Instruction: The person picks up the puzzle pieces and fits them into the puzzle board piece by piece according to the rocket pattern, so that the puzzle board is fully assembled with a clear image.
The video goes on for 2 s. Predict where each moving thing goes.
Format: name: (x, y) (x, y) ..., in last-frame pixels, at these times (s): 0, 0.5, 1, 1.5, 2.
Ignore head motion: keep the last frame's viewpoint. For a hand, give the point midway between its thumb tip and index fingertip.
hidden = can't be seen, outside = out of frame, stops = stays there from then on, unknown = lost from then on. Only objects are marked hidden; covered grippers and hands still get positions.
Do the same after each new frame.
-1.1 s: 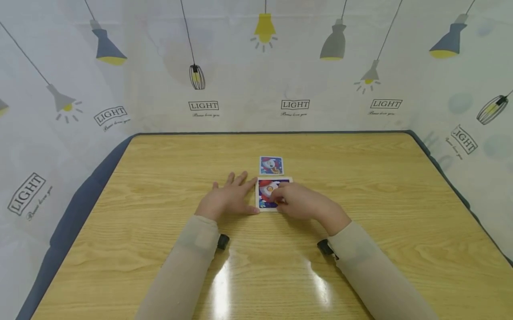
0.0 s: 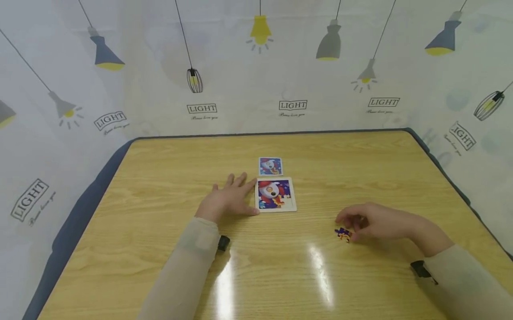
purple and orange puzzle piece: (343, 234) (341, 234) (319, 221) (295, 205) (286, 203)
right hand: (338, 228) (339, 229) (319, 220) (296, 207) (289, 202)

